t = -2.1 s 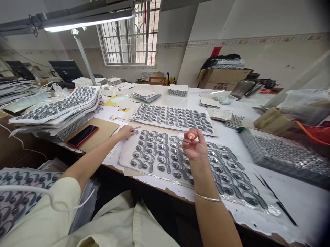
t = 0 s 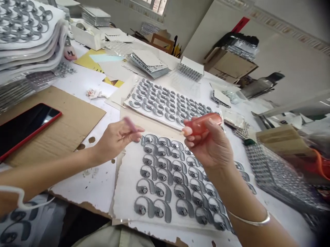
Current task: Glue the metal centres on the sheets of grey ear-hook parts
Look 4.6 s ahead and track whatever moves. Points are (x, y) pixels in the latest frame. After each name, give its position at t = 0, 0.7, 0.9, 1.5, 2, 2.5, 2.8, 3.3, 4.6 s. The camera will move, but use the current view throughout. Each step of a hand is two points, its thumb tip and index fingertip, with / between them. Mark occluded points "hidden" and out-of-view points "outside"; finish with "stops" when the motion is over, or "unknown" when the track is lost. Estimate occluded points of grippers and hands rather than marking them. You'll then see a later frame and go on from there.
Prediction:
red glue squeeze bottle: (203, 123) (206, 126) (230, 140) (243, 154) (194, 133) (178, 131) (176, 133) (178, 134) (170, 136)
thin pink applicator stick: (131, 126) (119, 146) (122, 147) (144, 148) (141, 157) (142, 164) (142, 164) (143, 166) (142, 167)
left hand: (141, 134)/(146, 131) (130, 143)/(138, 138) (134, 145)/(141, 142) (152, 146)/(159, 142) (146, 147)/(151, 147) (148, 150)/(151, 149) stops
right hand: (206, 116)/(194, 120) (210, 116)/(198, 125) (234, 131)/(221, 135) (252, 144)/(237, 145) (191, 126)/(187, 128) (171, 126)/(172, 129) (169, 128)/(171, 129) (172, 128)/(173, 129) (162, 134)/(164, 133)

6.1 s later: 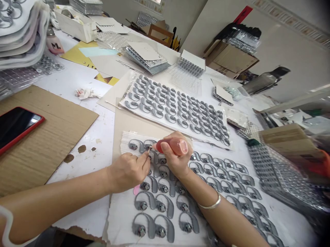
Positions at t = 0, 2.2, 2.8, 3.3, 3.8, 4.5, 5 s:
red glue squeeze bottle: (172, 146) hidden (180, 154) (178, 154) (178, 158) (173, 166) (173, 166)
thin pink applicator stick: (139, 181) (135, 172) (136, 175) (136, 175) (135, 175) (135, 171) (134, 164)
left hand: (145, 161)/(148, 159) (139, 161)/(146, 158) (142, 159)/(147, 159) (143, 160)/(147, 159) (143, 159)/(147, 159) (140, 158)/(145, 159) (140, 156)/(146, 155)

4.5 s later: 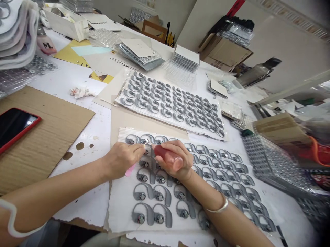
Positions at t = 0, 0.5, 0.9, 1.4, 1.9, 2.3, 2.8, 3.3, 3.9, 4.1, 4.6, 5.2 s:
red glue squeeze bottle: (168, 156) (169, 157) (170, 155) (169, 156) (167, 156) (196, 135) (201, 133) (175, 156) (166, 158) (166, 158) (196, 136) (176, 132)
thin pink applicator stick: (133, 165) (131, 158) (130, 152) (129, 149) (129, 149) (127, 146) (130, 159) (127, 183) (128, 187) (128, 188) (124, 167) (118, 145)
left hand: (137, 152)/(142, 153) (137, 149)/(143, 149) (139, 148)/(143, 148) (139, 147)/(143, 146) (139, 147)/(143, 147) (139, 145)/(142, 144) (143, 156)/(146, 154) (137, 166)/(142, 164) (138, 166)/(141, 165) (138, 167)/(141, 165) (136, 161)/(141, 159) (129, 141)/(130, 138)
right hand: (156, 156)/(162, 146) (157, 155)/(162, 146) (159, 155)/(163, 146) (158, 155)/(162, 146) (156, 156)/(161, 146) (196, 129)/(190, 129) (207, 125)/(197, 129) (164, 155)/(168, 147) (156, 156)/(160, 148) (156, 156)/(160, 149) (195, 131)/(194, 128) (179, 133)/(174, 127)

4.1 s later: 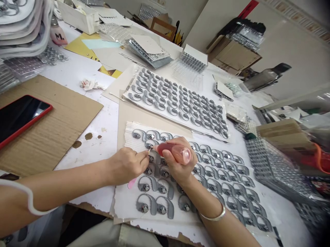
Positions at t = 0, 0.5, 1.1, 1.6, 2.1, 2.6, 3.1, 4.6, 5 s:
red glue squeeze bottle: (174, 152) (205, 133) (181, 130) (178, 127) stops
thin pink applicator stick: (135, 178) (132, 159) (127, 137) (128, 139) (126, 140) (155, 144) (153, 147) (176, 137) (171, 144)
grey ear-hook part: (151, 145) (151, 145) (151, 145) (151, 145) (151, 145) (151, 145) (150, 145) (163, 135) (161, 140)
left hand: (145, 159)/(147, 159) (144, 153)/(149, 152) (138, 134)/(139, 132) (141, 139)/(141, 138) (142, 146)/(139, 151) (131, 147)/(144, 146) (135, 150)/(144, 147) (170, 145)/(165, 139) (169, 149)/(163, 143)
right hand: (163, 150)/(168, 144) (205, 127)/(202, 125) (185, 131)/(180, 125) (163, 131)/(161, 122) (125, 145)/(121, 141) (155, 141)/(161, 153) (154, 145)/(163, 155) (166, 139)/(165, 139) (163, 144)/(158, 146)

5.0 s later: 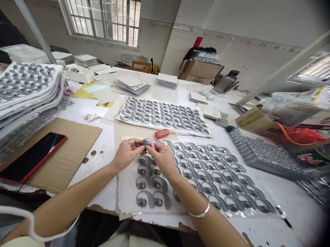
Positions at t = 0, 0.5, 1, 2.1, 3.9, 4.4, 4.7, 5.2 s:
thin pink applicator stick: (153, 145) (149, 148) (149, 151) (151, 147) (163, 137) (160, 139) (166, 133) (164, 149)
grey ear-hook part: (145, 143) (143, 147) (143, 150) (143, 143) (141, 143) (140, 143) (134, 144) (125, 165)
left hand: (148, 146)/(146, 145) (143, 151)/(144, 148) (144, 153)/(143, 151) (142, 144)/(143, 146) (136, 139)/(139, 143) (136, 138)/(138, 143) (131, 142)/(131, 146) (120, 164)/(117, 163)
right hand: (146, 145)/(145, 149) (145, 150)/(150, 157) (146, 152)/(152, 157) (143, 148)/(144, 145) (159, 138)/(158, 139) (156, 139)/(155, 141) (166, 136)/(161, 139) (162, 139)/(158, 135)

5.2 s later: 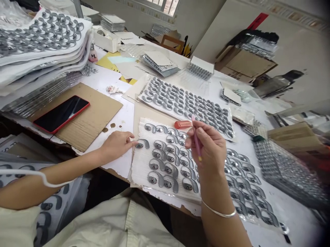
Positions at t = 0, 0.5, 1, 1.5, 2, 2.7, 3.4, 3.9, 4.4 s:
thin pink applicator stick: (196, 139) (229, 133) (198, 156) (161, 152) (158, 154) (156, 152) (157, 148) (157, 148) (155, 150)
left hand: (138, 142)/(135, 140) (141, 148)/(142, 144) (144, 153)/(144, 149) (143, 154)/(144, 151) (144, 153)/(143, 152) (154, 158)/(163, 154) (156, 154)/(157, 160) (155, 155)/(160, 158) (155, 156)/(156, 155)
right hand: (198, 128)/(193, 123) (219, 122)/(213, 119) (186, 150)/(179, 147) (149, 150)/(148, 151) (147, 151)/(146, 153) (152, 152)/(146, 151) (151, 150)/(149, 156) (152, 152)/(149, 152) (148, 150)/(145, 150)

